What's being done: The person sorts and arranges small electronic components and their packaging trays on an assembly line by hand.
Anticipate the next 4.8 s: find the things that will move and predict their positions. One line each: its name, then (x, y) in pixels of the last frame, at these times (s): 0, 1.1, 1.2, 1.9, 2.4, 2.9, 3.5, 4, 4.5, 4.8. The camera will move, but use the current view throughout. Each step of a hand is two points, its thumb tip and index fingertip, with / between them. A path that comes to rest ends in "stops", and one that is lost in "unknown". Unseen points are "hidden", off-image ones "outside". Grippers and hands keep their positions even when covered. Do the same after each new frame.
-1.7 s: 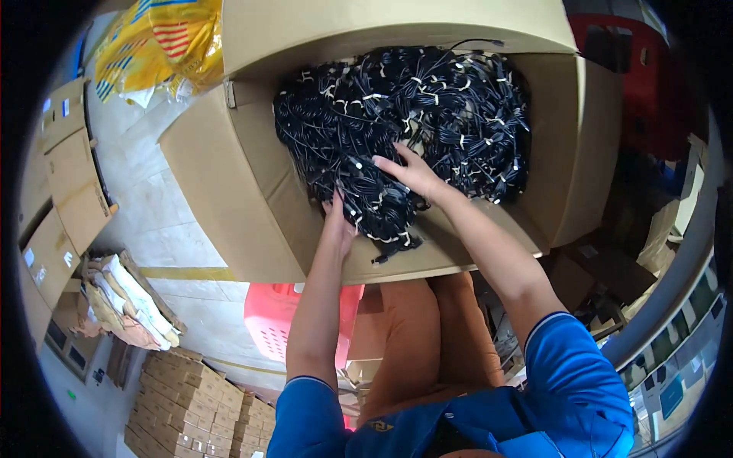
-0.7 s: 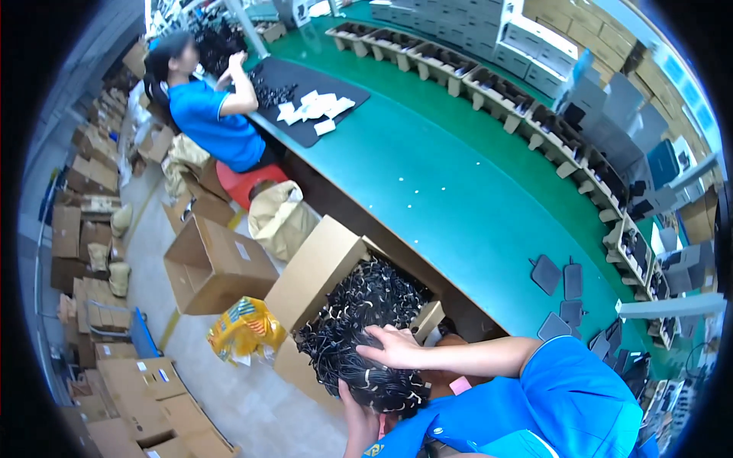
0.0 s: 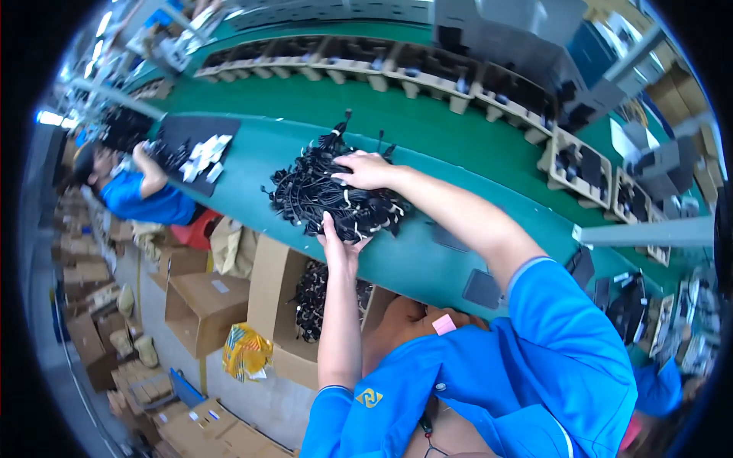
bunch of black coiled cables: (334, 192) (325, 181) stops
dark gray square pad: hidden (487, 220) (478, 227) (513, 159) (456, 61) (468, 77) stops
dark gray square pad: (451, 237) (451, 237) (449, 241) (416, 225) stops
coiled black cable: hidden hidden hidden hidden hidden hidden (376, 140) (520, 211) (523, 245) (502, 263)
left hand: (326, 221)/(334, 220) (428, 222)/(438, 194) (453, 224)/(473, 201) (470, 231)/(467, 217) (416, 269)/(411, 256) (394, 253)/(389, 241) (396, 251)/(401, 241) (494, 223)/(492, 201) (525, 249)/(519, 258) (505, 277)/(505, 273)
right hand: (333, 180)/(336, 163) (482, 231)/(495, 216) (478, 233)/(484, 219) (522, 164)/(523, 167) (472, 60)/(474, 65) (396, 103)/(391, 99) (398, 153)/(395, 143) (521, 227)/(519, 218) (531, 252)/(541, 236) (510, 270)/(514, 253)

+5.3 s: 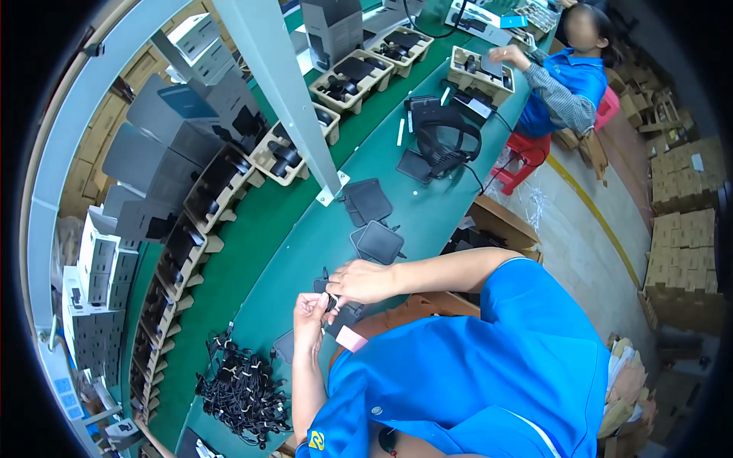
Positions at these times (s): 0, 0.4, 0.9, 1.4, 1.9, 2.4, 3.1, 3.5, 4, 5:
coiled black cable: (329, 301) (311, 261) (279, 159) (288, 139) hidden hidden hidden hidden hidden hidden
coiled black cable: hidden hidden hidden hidden hidden (274, 331) (290, 328) (249, 266) (224, 166) (234, 160)
left hand: (324, 294)/(321, 293) (305, 305)/(304, 302) (321, 330)/(316, 327) (309, 356)/(303, 355) (262, 374)/(248, 369) (281, 334)/(268, 325) (278, 310)/(290, 305) (267, 326)/(270, 317) (295, 353)/(290, 350) (245, 371)/(233, 369)
right hand: (344, 298)/(340, 288) (326, 255)/(325, 250) (271, 150)/(282, 146) (289, 145)/(295, 140) (287, 139)/(293, 135) (266, 318)/(250, 308) (269, 314)/(253, 305) (252, 260)/(248, 250) (214, 165)/(222, 155) (236, 165)/(239, 156)

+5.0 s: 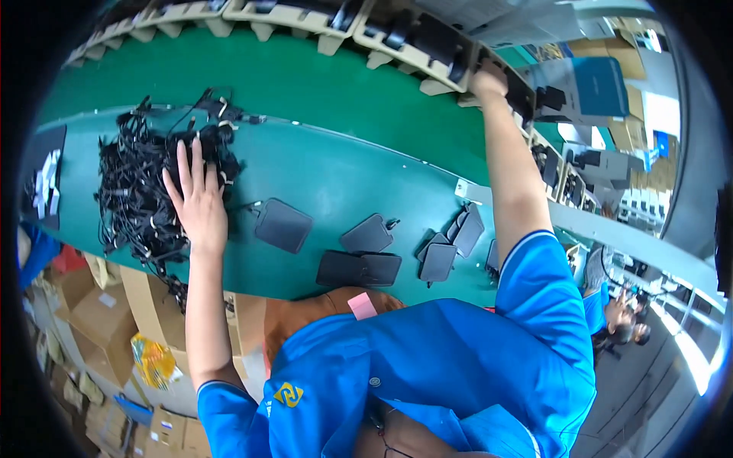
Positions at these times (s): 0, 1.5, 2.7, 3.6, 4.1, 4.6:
coiled black cable: hidden hidden (252, 110) (328, 241) (366, 169) (454, 47)
left hand: (222, 181)/(214, 161) (372, 257)/(386, 244) (245, 108)/(247, 100) (326, 226)/(340, 243) (285, 192)/(279, 180) (266, 216)/(254, 188)
right hand: (477, 71)/(484, 71) (570, 277)/(571, 275) (360, 287)/(352, 276) (348, 232)/(364, 209) (380, 195)/(388, 181) (464, 37)/(469, 41)

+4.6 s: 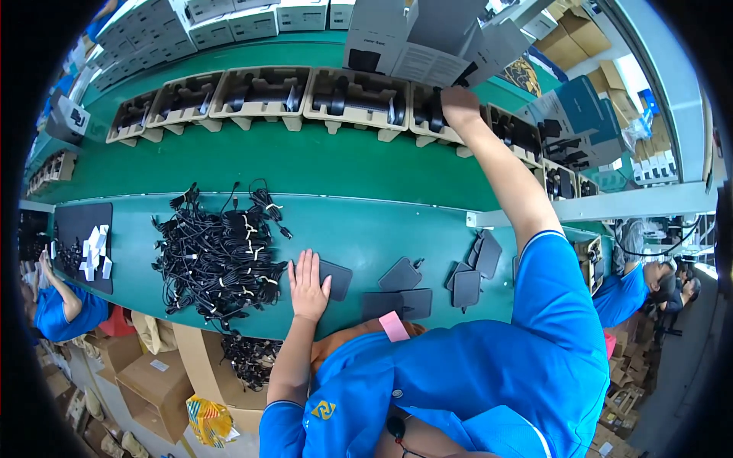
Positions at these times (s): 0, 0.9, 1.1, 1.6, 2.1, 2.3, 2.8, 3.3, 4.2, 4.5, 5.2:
dark gray square pad: (332, 279) (332, 279) (332, 279) (332, 279) (332, 279) (332, 279) (332, 279) (332, 279) (343, 257) (353, 207) (339, 86)
dark gray square pad: (383, 306) (383, 306) (383, 306) (383, 306) (383, 306) (373, 300) (434, 155) (405, 100) (430, 115) stops
left hand: (328, 278)/(315, 255) (333, 278)/(321, 256) (328, 278)/(316, 254) (328, 276)/(316, 253) (356, 307)/(358, 272) (362, 308)/(368, 277) (331, 292)/(320, 259) (333, 295)/(321, 260) (321, 259)/(322, 252) (326, 265)/(325, 259) (303, 303)/(300, 298)
right hand: (443, 97)/(448, 99) (433, 111)/(443, 108) (431, 102)/(438, 94) (419, 154)/(413, 142) (408, 303)/(398, 283) (390, 306)/(380, 290) (450, 172)/(451, 167) (416, 110)/(425, 104) (357, 252)/(353, 251) (373, 198)/(376, 205) (358, 74)/(371, 76)

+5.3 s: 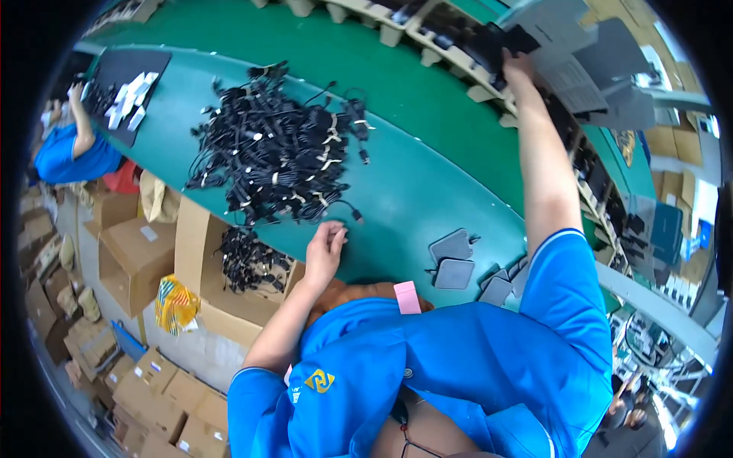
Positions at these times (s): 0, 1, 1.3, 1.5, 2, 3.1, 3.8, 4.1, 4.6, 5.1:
dark gray square pad: (487, 48) (510, 74) stops
coiled black cable: hidden (426, 189) (424, 262) (415, 283) (552, 159) (536, 103) (534, 103) hidden hidden hidden
open gray product box: (624, 105) (624, 105) (624, 105) (624, 105) (624, 105) (624, 105) (624, 105) (599, 103) (614, 118) (621, 127)
left hand: (342, 234)/(340, 227) (388, 186)/(395, 169) (441, 243)/(439, 260) (444, 269)/(431, 286) (372, 213)/(371, 191) (361, 223)/(365, 198) (355, 218)/(358, 195) (348, 216)/(351, 194) (342, 212)/(346, 192) (342, 208)/(349, 187)
right hand: (500, 49)/(512, 58) (422, 205)/(426, 186) (443, 250)/(455, 234) (438, 281)/(446, 269) (546, 167)/(549, 168) (530, 106)/(536, 109) (537, 102)/(542, 102) (618, 101)/(628, 106) (609, 106)/(616, 116) (506, 198)/(513, 190)

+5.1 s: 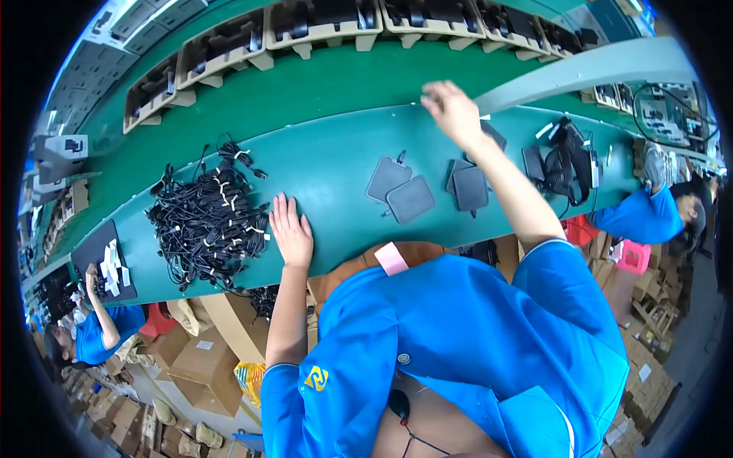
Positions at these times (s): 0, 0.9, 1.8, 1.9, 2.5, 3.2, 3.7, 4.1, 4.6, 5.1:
coiled black cable: hidden hidden (224, 200) (225, 202) (312, 188) (324, 195) (355, 97) outside (369, 2) (372, 4)
left hand: (306, 219)/(295, 199) (243, 181)/(226, 169) (230, 211)/(219, 201) (228, 210)/(221, 201) (273, 218)/(253, 202) (323, 225)/(327, 228) (308, 191)/(292, 175) (307, 207)/(297, 194) stops
right hand: (429, 101)/(429, 89) (365, 203)/(357, 192) (347, 197)/(339, 189) (329, 193)/(322, 184) (297, 171)/(293, 156) (320, 193)/(312, 173) (358, 105)/(357, 107) outside outside (369, 8)/outside

